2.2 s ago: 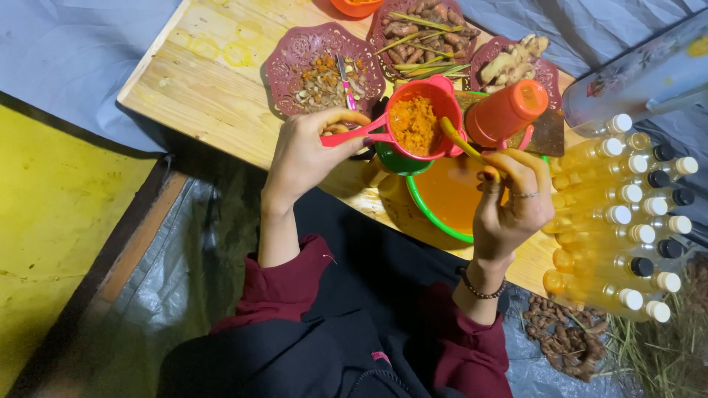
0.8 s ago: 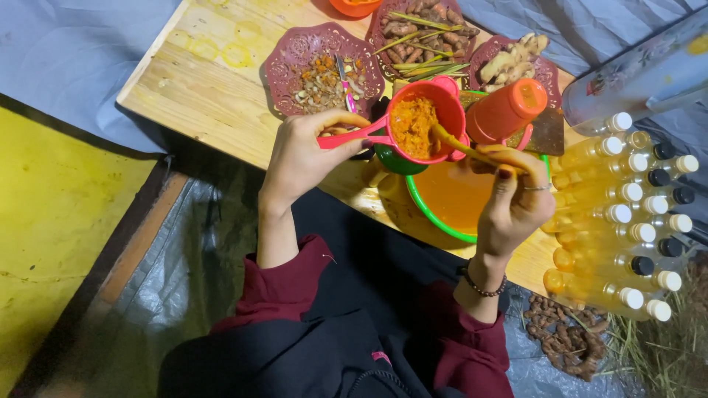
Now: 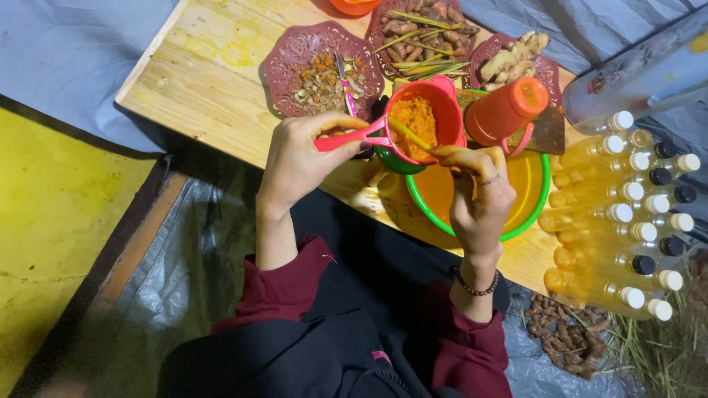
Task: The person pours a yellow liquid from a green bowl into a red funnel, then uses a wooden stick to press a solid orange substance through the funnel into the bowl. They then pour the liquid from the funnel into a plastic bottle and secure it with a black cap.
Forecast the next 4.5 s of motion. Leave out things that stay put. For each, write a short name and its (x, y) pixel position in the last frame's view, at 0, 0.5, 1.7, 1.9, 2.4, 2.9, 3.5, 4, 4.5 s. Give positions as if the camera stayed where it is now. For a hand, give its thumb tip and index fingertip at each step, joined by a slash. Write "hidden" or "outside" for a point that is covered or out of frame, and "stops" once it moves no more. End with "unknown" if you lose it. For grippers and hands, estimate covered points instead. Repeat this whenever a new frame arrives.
yellow-stained wooden spoon: (417, 139) (416, 138) (430, 143) (426, 142) (426, 142) (452, 147) (441, 153) (440, 156) (460, 157)
right hand: (460, 157)/(442, 161) (456, 156)/(438, 162) (490, 158)/(473, 164) (474, 159)/(458, 163) (475, 159)/(457, 163) (512, 172)/(495, 167) (483, 166)/(469, 166) (477, 169)/(465, 166) (509, 176)/(496, 170)

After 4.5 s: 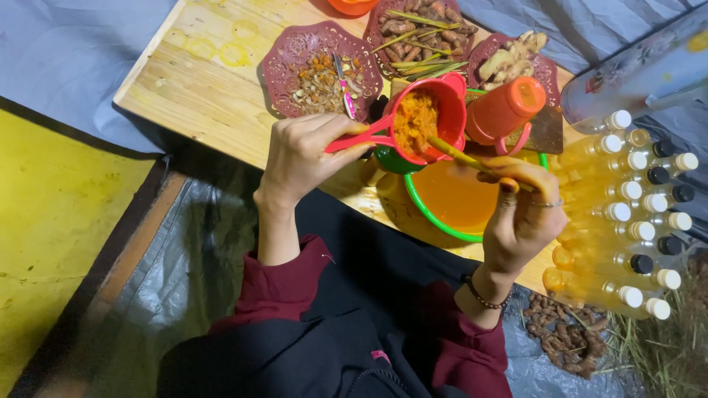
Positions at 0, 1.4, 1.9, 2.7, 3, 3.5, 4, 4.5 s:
red plastic strainer with orange pulp: (427, 122) (425, 121) (433, 131) (430, 128) (430, 128) (422, 117) (420, 124) (417, 111)
yellow-stained wooden spoon: (459, 156) (466, 157) (454, 149) (439, 142) (439, 142) (439, 135) (448, 125) (435, 114)
left hand: (369, 139)/(359, 135) (364, 139)/(356, 131) (376, 148)/(366, 139) (373, 146)/(361, 140) (372, 146)/(361, 140) (358, 137)/(349, 128) (363, 136)/(356, 128) (362, 128)/(352, 121)
right hand: (507, 174)/(495, 168) (515, 172)/(503, 165) (488, 156)/(477, 154) (470, 157)/(459, 157) (472, 159)/(459, 156) (468, 152)/(455, 150) (498, 135)/(477, 134) (467, 124)/(448, 121)

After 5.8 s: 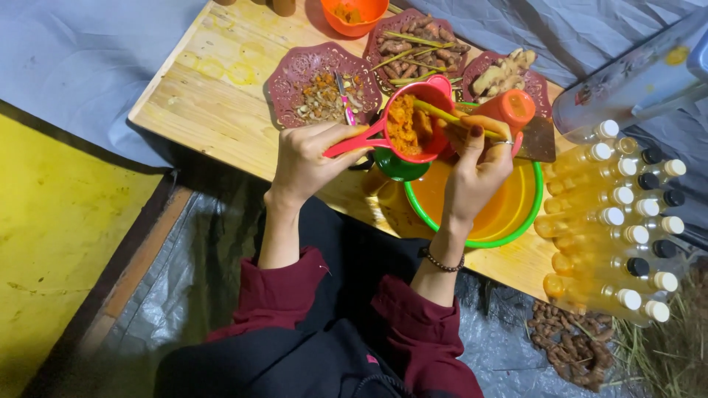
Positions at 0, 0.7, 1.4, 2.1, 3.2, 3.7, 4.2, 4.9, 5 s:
yellow-stained wooden spoon: hidden (419, 118) hidden (422, 126) (421, 127) (425, 144) hidden (417, 141) (421, 139)
right hand: (483, 124)/(466, 122) (480, 124)/(462, 124) (477, 133)/(463, 129) (473, 123)/(457, 126) (468, 134)/(453, 133) (475, 133)/(461, 142) (505, 149)/(489, 144) (453, 153)/(442, 154) (478, 155)/(462, 148)

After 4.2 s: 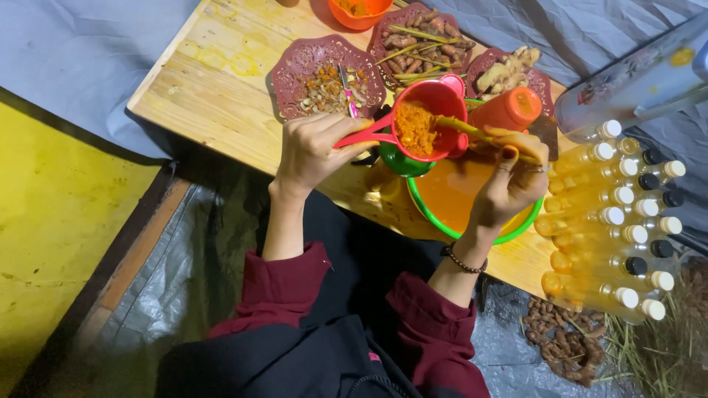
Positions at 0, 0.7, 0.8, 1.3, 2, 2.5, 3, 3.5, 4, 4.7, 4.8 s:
yellow-stained wooden spoon: hidden (454, 133) hidden (500, 174) (450, 182) (459, 169) stops
left hand: (376, 138)/(367, 127) (380, 139)/(372, 128) (380, 141)/(371, 129) (377, 137)/(368, 127) (373, 132)/(367, 125) (373, 136)/(365, 130) (370, 138)/(365, 130) (372, 140)/(368, 130) (377, 159)/(371, 149) (369, 177)/(373, 168) (371, 177)/(374, 166)
right hand: (512, 144)/(494, 139) (459, 148)/(446, 150) (484, 151)/(467, 143) (527, 143)/(521, 159) (453, 152)/(459, 161) (465, 134)/(465, 125) (448, 149)/(447, 141) (455, 165)/(447, 157) (392, 166)/(374, 144) (393, 154)/(392, 185) (389, 157)/(392, 187)

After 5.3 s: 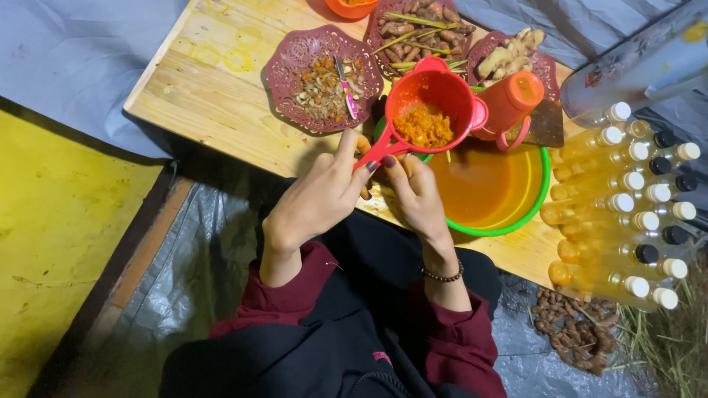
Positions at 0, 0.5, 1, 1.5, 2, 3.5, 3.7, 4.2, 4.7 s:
red plastic strainer with orange pulp: (429, 111) (431, 110) (428, 105) (418, 116) (408, 115) (422, 127) stops
red plastic strainer: (435, 114) (436, 115) (441, 113) (522, 101) (445, 121) (427, 128) stops
left hand: (368, 164)/(370, 152) (371, 160)/(375, 154) (362, 159)/(356, 146) (369, 140)/(361, 143) (368, 140)/(361, 139) (393, 139)/(378, 134) (392, 141)/(380, 136) (393, 144)/(378, 138) (390, 142)/(374, 139)
right hand: (382, 157)/(385, 180) (382, 162)/(383, 176) (429, 159)/(416, 159) (516, 154)/(511, 146) (468, 168)/(458, 169) (448, 170)/(467, 129) (450, 166)/(465, 128) (451, 166)/(462, 136) (449, 163)/(459, 136)

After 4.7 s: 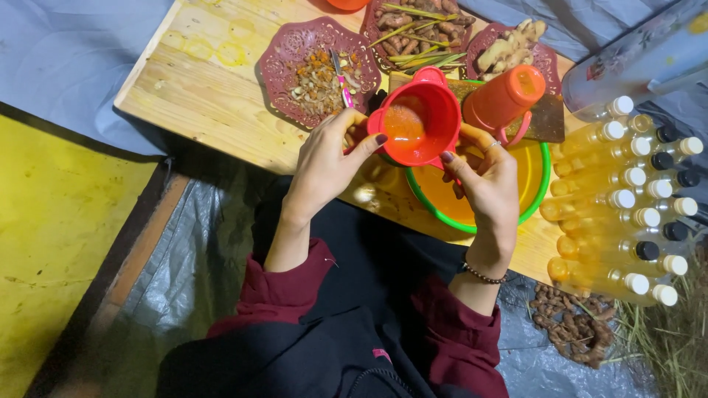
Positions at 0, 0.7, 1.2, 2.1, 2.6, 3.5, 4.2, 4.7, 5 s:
red plastic strainer with orange pulp: (416, 123) (416, 122) (415, 118) (418, 113) (419, 111) (422, 96) (433, 91) (427, 95) (423, 96)
red plastic strainer: (420, 123) (421, 122) (420, 121) (424, 122) (423, 113) (426, 122) (431, 120) (432, 106) (428, 95)
left hand: (386, 137)/(370, 133) (386, 137)/(369, 133) (386, 134)/(374, 127) (390, 134)/(383, 125) (390, 127)/(379, 120) (395, 144)/(384, 126) (389, 118)/(392, 111) (395, 131)/(384, 104) (388, 130)/(383, 108)
right hand: (447, 156)/(457, 129) (447, 154)/(458, 131) (444, 147)/(455, 127) (446, 144)/(459, 127) (447, 138)/(458, 119) (444, 144)/(463, 121) (460, 134)/(475, 123) (453, 126)/(472, 106) (460, 137)/(483, 109)

